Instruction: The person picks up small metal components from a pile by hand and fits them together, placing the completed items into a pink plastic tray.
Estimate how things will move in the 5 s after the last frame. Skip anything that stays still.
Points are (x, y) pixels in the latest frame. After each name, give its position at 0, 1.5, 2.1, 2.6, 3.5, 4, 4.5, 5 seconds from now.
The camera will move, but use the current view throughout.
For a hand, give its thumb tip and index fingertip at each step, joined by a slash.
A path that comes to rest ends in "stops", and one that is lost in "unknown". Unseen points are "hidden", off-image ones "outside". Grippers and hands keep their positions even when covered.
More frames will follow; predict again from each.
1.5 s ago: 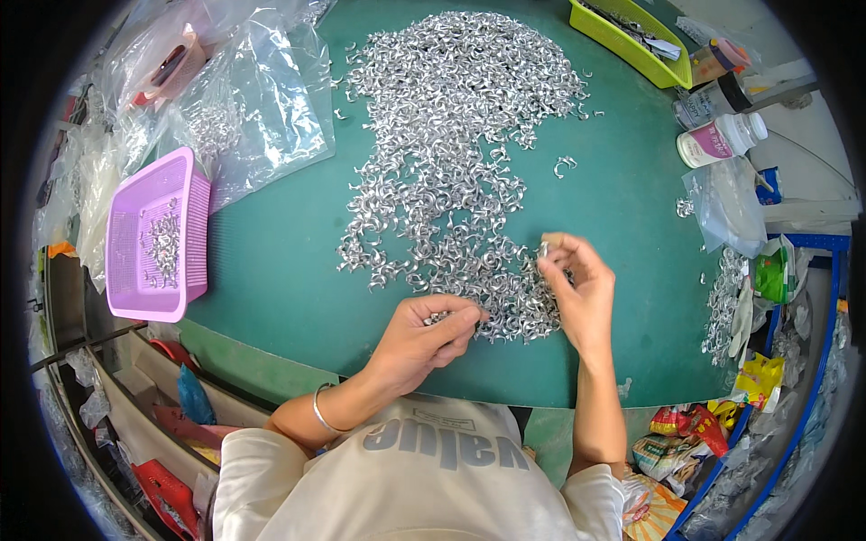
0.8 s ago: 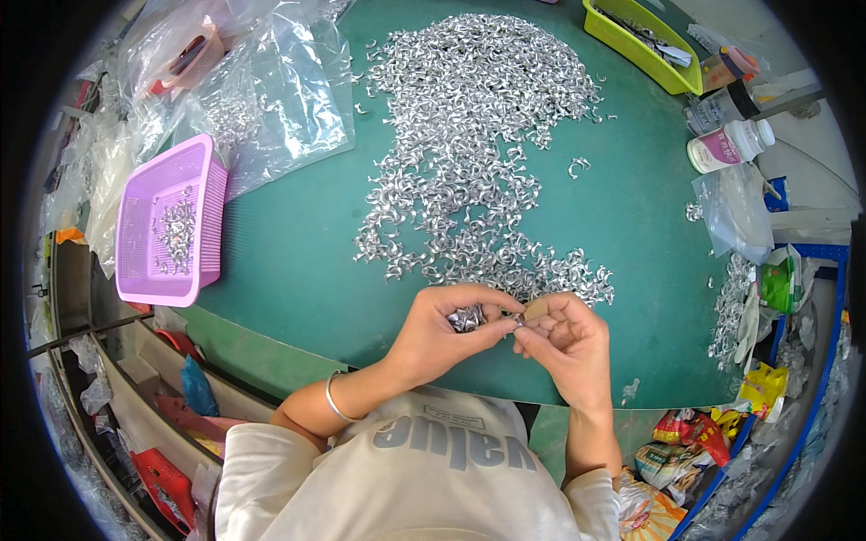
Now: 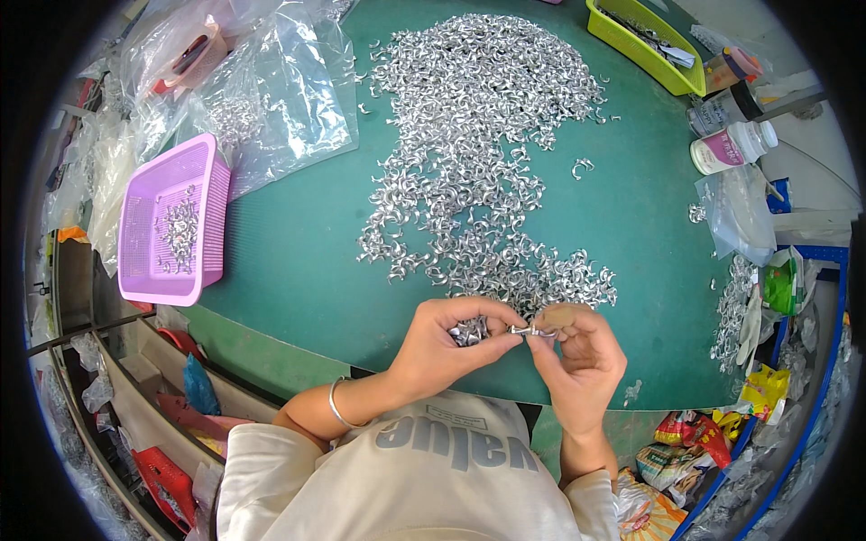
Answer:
handful of small silver metal pieces: (468, 331) (468, 327) (467, 334) (469, 337) (462, 314) (467, 324) (436, 303) (413, 286)
small curved silver metal piece: (528, 331) (525, 334) (526, 340) (528, 342) (695, 220) hidden hidden hidden
left hand: (510, 339)/(516, 329) (512, 338)/(517, 328) (508, 344)/(517, 332) (510, 349)/(518, 334) (497, 317)/(503, 307) (475, 278)/(488, 313) (444, 256)/(456, 294) (418, 246)/(428, 285)
right hand: (531, 339)/(548, 318) (530, 339)/(554, 301) (526, 349)/(564, 305) (531, 349)/(560, 321) (690, 230)/(703, 221) (521, 317)/(552, 266) (476, 166)/(478, 117) (501, 197)/(502, 155)

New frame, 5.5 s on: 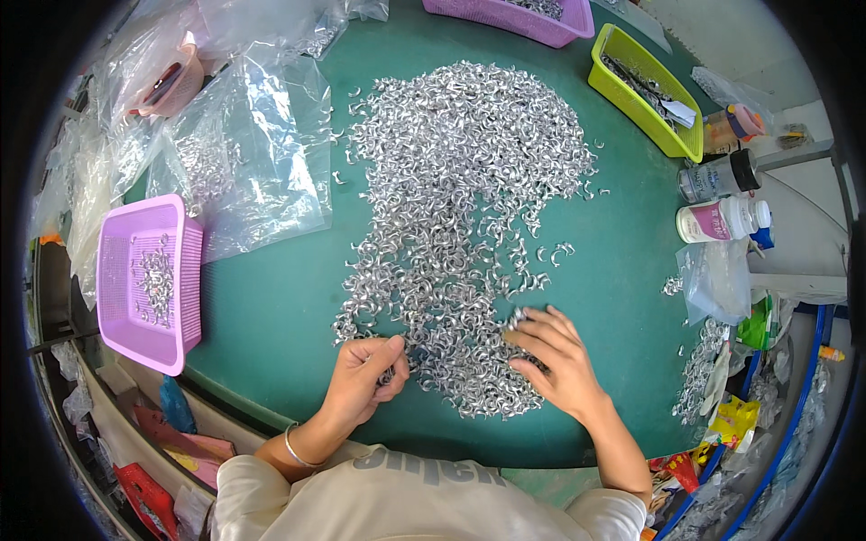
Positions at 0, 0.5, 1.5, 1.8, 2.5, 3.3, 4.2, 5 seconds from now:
handful of small silver metal pieces: (386, 376) (407, 377) (445, 400) (447, 414) (435, 368) (440, 357) (451, 384) (455, 389)
small curved silver metal piece: hidden (526, 247) (510, 401) (512, 414) hidden hidden hidden hidden
small curved silver metal piece: hidden hidden hidden hidden hidden (532, 308) (519, 385) (515, 387)
left hand: (393, 337)/(400, 376) (419, 342)/(425, 378) (490, 402)/(494, 391) (492, 415)/(498, 405) (475, 365)/(481, 361) (482, 357)/(487, 345) (494, 386)/(500, 377) (498, 393)/(499, 385)
right hand: (518, 354)/(518, 331) (533, 256)/(537, 240) (506, 410)/(510, 389) (507, 423)/(515, 405) (645, 290)/(655, 281) (534, 308)/(537, 309) (509, 391)/(518, 373) (505, 396)/(516, 376)

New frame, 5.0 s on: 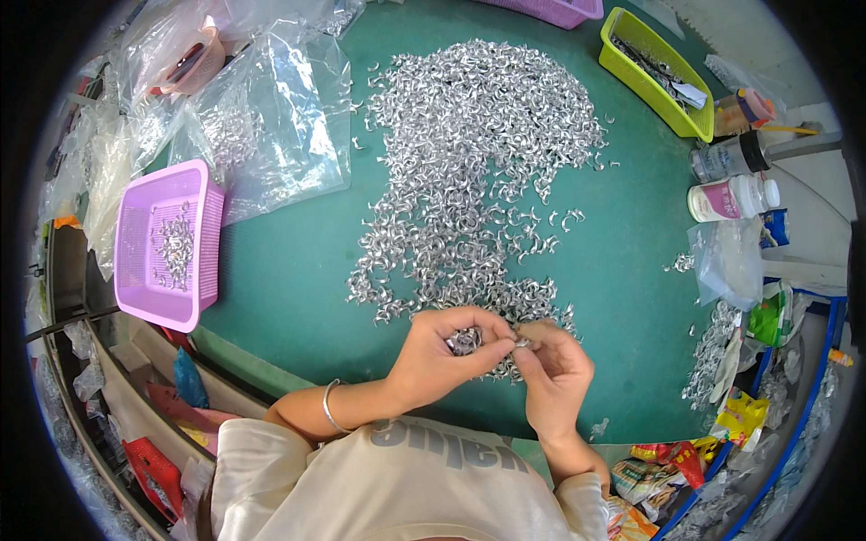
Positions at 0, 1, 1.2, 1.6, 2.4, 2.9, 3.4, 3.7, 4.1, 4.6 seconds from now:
handful of small silver metal pieces: (463, 342) (450, 303) (459, 308) (460, 328) (150, 284) (240, 263) (384, 240) (402, 275) hidden hidden
small curved silver metal piece: hidden (539, 262) (516, 307) (518, 329) (164, 250) hidden hidden hidden hidden hidden
small curved silver metal piece: hidden hidden hidden hidden hidden (548, 253) (545, 240) (541, 273) hidden hidden
small curved silver metal piece: hidden hidden hidden hidden hidden hidden hidden hidden (518, 233) (671, 248)
left hand: (506, 347)/(506, 340) (487, 298)/(499, 294) (498, 307)/(506, 292) (501, 329)/(504, 321) (163, 256)/(162, 255) (200, 243)/(223, 235) (393, 200)/(412, 195) (424, 231)/(442, 238) (456, 256)/(470, 266) (396, 203)/(412, 202)
right hand: (512, 352)/(523, 332) (544, 261)/(535, 247) (534, 303)/(517, 288) (519, 338)/(518, 317) (556, 240)/(573, 208) (507, 333)/(507, 303) (550, 246)/(551, 232) (548, 276)/(546, 264) (523, 243)/(530, 232) (672, 251)/(676, 252)

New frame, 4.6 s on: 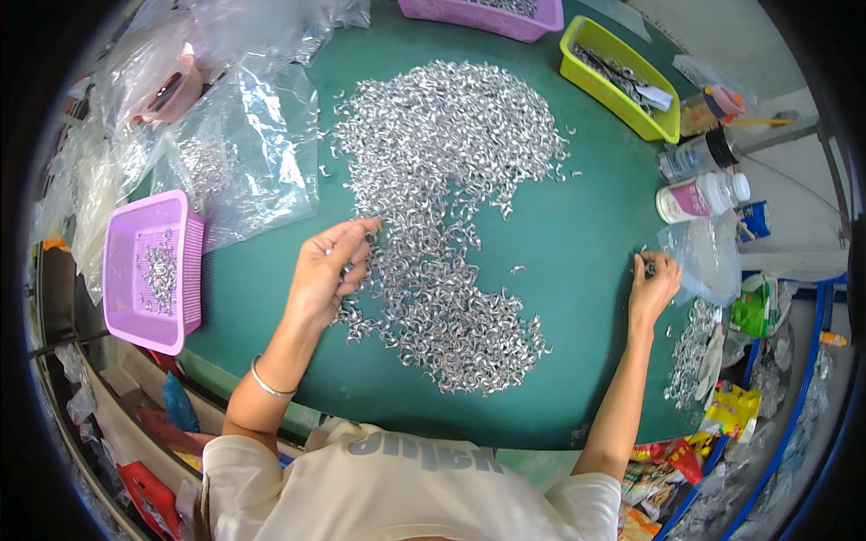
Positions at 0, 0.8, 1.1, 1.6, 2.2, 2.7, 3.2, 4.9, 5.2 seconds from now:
small curved silver metal piece: hidden hidden hidden hidden hidden hidden (478, 299) (423, 344) (417, 328)
left hand: (361, 226)/(377, 225) (245, 136)/(258, 142) (203, 135)/(204, 133) (329, 139)/(327, 107) (431, 253)/(436, 224) (426, 224)/(428, 189) (397, 292)/(423, 271) (427, 328)/(435, 334) (414, 315)/(431, 313)
right hand: (641, 256)/(645, 257) (247, 196)/(251, 154) (388, 297)/(383, 271) (495, 244)/(499, 215) (447, 319)/(451, 267) (492, 234)/(496, 222) (479, 306)/(485, 284) (483, 295)/(483, 282) (468, 235)/(469, 220)

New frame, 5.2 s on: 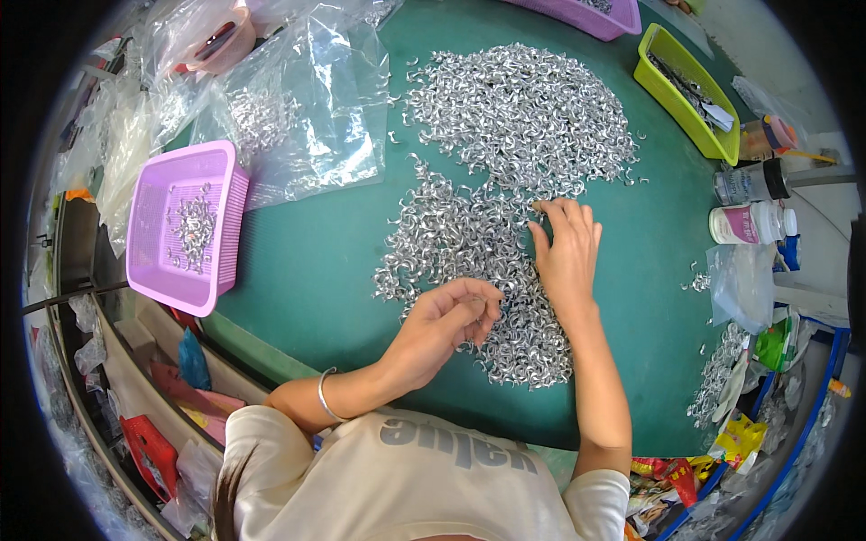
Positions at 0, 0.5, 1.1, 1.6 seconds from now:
small curved silver metal piece: (487, 316) (480, 291) hidden hidden
small curved silver metal piece: (533, 214) (533, 291) (530, 338) (523, 344)
left hand: (483, 301)/(500, 302) (507, 305)/(515, 281) (508, 341)/(520, 328) (501, 357)/(510, 341)
right hand: (536, 224)/(539, 210) (537, 296)/(535, 280) (525, 343)/(541, 329) (517, 351)/(529, 335)

